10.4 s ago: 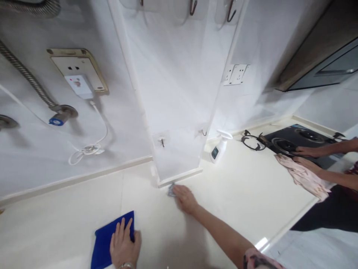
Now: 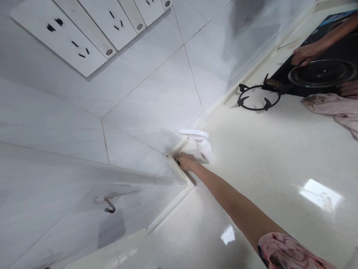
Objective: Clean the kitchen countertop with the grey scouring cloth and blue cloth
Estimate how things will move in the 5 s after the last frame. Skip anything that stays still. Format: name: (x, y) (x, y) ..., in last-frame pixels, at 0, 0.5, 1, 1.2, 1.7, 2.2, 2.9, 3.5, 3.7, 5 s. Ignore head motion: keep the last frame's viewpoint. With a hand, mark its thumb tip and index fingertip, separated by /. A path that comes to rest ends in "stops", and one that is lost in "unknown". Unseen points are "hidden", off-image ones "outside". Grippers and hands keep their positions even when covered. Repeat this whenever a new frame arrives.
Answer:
grey scouring cloth: (177, 161) (179, 162) (197, 184) (192, 204) (199, 201) (180, 199) (197, 250) (194, 248) stops
right hand: (181, 164)/(175, 161) (182, 165)/(177, 162) (201, 192)/(194, 182) (196, 216)/(188, 203) (198, 199)/(193, 191) (180, 206)/(175, 204) (189, 236)/(187, 236) (176, 204)/(177, 212) (177, 201)/(178, 209) unknown

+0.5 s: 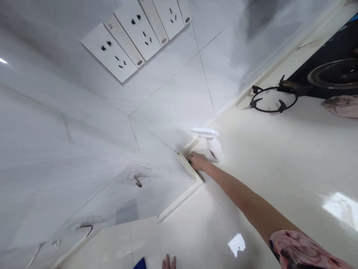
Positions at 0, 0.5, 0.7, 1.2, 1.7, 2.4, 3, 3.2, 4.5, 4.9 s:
grey scouring cloth: (190, 159) (206, 181) (200, 200) (208, 197) (189, 194) (203, 242) (201, 240) stops
right hand: (192, 162)/(187, 159) (210, 189)/(203, 179) (204, 211)/(197, 198) (207, 194)/(202, 186) (189, 200)/(184, 198) (197, 227)/(195, 227) (185, 197)/(186, 205) (187, 195)/(187, 202) unknown

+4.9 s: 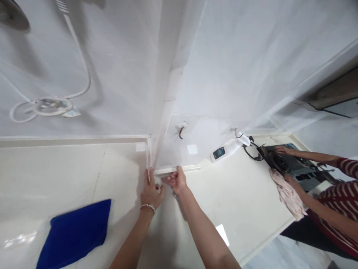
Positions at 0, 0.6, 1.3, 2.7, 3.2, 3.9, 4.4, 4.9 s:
grey scouring cloth: (184, 203) (184, 203) (184, 203) (184, 203) (184, 203) (184, 203) (177, 199) (156, 172)
right hand: (177, 165)/(175, 174) (186, 164)/(190, 171) (164, 168)/(167, 177) unknown

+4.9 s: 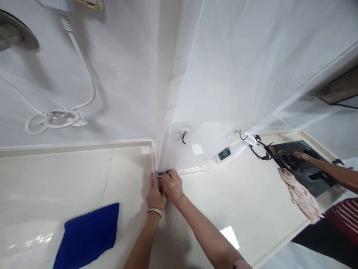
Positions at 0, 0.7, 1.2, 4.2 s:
grey scouring cloth: (162, 176) (206, 182) (194, 182) (196, 201)
right hand: (164, 176)/(163, 176) (207, 175)/(205, 175) (192, 183)/(187, 178) (203, 164)/(206, 171)

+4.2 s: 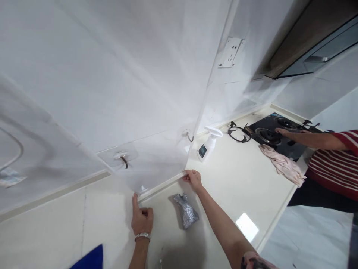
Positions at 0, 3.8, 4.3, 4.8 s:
right hand: (185, 170)/(189, 176) (184, 170)/(187, 169) stops

